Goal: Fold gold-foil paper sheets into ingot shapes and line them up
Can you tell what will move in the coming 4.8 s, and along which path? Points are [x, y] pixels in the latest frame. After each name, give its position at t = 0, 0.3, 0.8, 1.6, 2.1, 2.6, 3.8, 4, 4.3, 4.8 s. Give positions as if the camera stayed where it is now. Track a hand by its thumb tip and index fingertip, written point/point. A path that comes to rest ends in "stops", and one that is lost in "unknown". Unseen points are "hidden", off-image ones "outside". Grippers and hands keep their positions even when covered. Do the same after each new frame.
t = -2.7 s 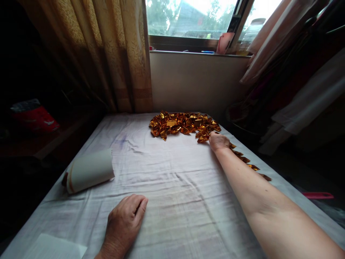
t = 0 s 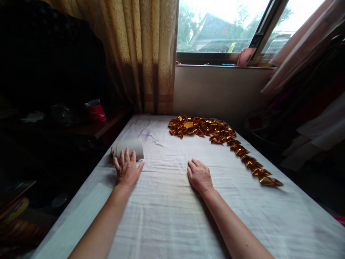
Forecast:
gold foil paper sheet with white back: hidden hidden hidden [171, 145] [169, 164] [184, 166] [180, 176] [180, 176] [179, 176] [177, 174]
left hand: [142, 162]/[134, 152] [132, 160]/[122, 150] [125, 161]/[118, 151] [131, 160]/[126, 150] [154, 172]/[160, 164] [151, 168]/[150, 155] [175, 195]/[181, 178] [176, 193]/[181, 178] [177, 191]/[181, 183] [173, 186]/[180, 184]
right hand: [189, 167]/[187, 163] [167, 163]/[168, 160] [140, 153]/[142, 155] [177, 153]/[174, 153] [174, 176]/[171, 178] [194, 159]/[193, 158] [191, 177]/[191, 177] [190, 177]/[191, 177] [189, 176]/[191, 178] [194, 188]/[188, 179]

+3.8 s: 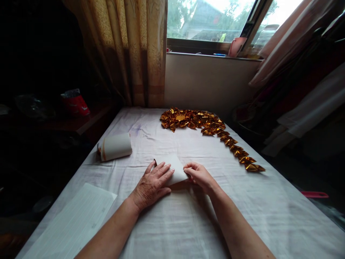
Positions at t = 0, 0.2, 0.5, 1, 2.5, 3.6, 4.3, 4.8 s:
gold foil paper sheet with white back: [172, 170] [172, 170] [172, 170] [170, 168] [168, 173] [165, 174] stops
left hand: [169, 189]/[174, 171] [170, 187]/[174, 171] [170, 185]/[174, 176] [166, 181]/[173, 178] [162, 172]/[160, 159] [157, 168]/[155, 165] stops
right hand: [184, 170]/[184, 170] [183, 170]/[184, 170] [182, 169]/[184, 170] [187, 181]/[181, 172] [177, 170]/[174, 163] [174, 170]/[172, 167] [174, 169]/[172, 167] [174, 167]/[173, 170]

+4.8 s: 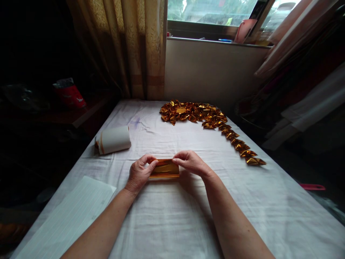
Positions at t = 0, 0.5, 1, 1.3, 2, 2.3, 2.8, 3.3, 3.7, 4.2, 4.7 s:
left hand: [156, 161]/[155, 161] [156, 161]/[156, 162] [154, 163]/[153, 161] [153, 164]/[154, 164] [158, 170]/[155, 166] [160, 175]/[156, 165] [159, 177]/[156, 168] [159, 177]/[156, 166] [148, 178]/[152, 165] stops
right hand: [173, 160]/[172, 163] [173, 163]/[171, 161] [170, 163]/[169, 163] [170, 163]/[168, 165] [164, 169]/[167, 167] [163, 176]/[166, 169] [171, 175]/[166, 169] [171, 175]/[166, 169] [171, 175]/[166, 169] [147, 185]/[150, 166] [166, 192]/[168, 171]

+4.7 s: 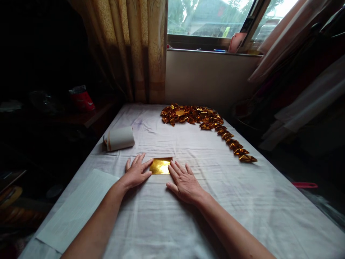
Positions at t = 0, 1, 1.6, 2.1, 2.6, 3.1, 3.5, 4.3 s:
left hand: [148, 172]/[152, 160] [157, 172]/[152, 176] [158, 171]/[156, 172] [159, 171]/[158, 169] [156, 169]/[155, 170] [153, 165]/[152, 169] [154, 164]/[150, 169] [168, 184]/[171, 170]
right hand: [165, 183]/[168, 166] [167, 176]/[167, 171] [169, 171]/[165, 169] [174, 175]/[168, 165] [172, 168]/[170, 169] [173, 165]/[172, 168] stops

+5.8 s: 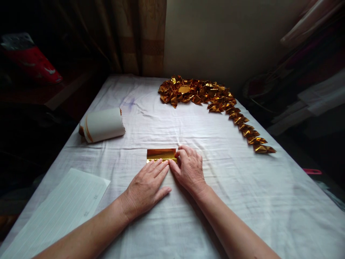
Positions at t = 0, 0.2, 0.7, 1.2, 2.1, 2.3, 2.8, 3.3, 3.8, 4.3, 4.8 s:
gold foil paper sheet with white back: [162, 155] [162, 155] [161, 155] [161, 156] [161, 156] [161, 157] [161, 156] [161, 157] [163, 162] [165, 167] [160, 173]
left hand: [171, 188]/[170, 166] [170, 188]/[170, 167] [174, 187]/[171, 165] [153, 187]/[153, 165] [152, 182]/[153, 165] [152, 182]/[152, 165] [149, 181]/[149, 166] [151, 163]/[147, 152] [155, 166]/[150, 169] [156, 165]/[153, 158] [152, 166]/[154, 150]
right hand: [171, 160]/[175, 157] [175, 159]/[174, 157] [176, 159]/[175, 158] [176, 159]/[174, 158] [168, 180]/[167, 161] [174, 178]/[172, 160] unknown

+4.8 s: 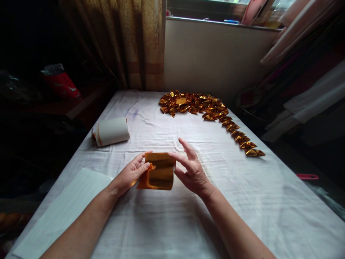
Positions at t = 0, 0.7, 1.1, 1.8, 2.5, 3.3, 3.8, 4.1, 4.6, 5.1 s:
gold foil paper sheet with white back: [159, 170] [161, 163] [160, 164] [160, 166] [162, 167] [164, 163] stops
left hand: [152, 163]/[154, 152] [162, 174]/[166, 173] [161, 174]/[164, 170] [152, 167]/[154, 169] [151, 166]/[155, 167] [158, 174]/[157, 175] [156, 169]/[156, 166] [155, 169]/[156, 163] [167, 180]/[173, 172] [169, 189]/[168, 171]
right hand: [176, 165]/[168, 155] [170, 167]/[167, 168] [169, 169]/[167, 171] [170, 170]/[167, 162] [175, 165]/[171, 165] [177, 169]/[176, 172] [176, 166]/[179, 171] [176, 166]/[179, 170] [176, 166]/[178, 163] [178, 165]/[178, 164]

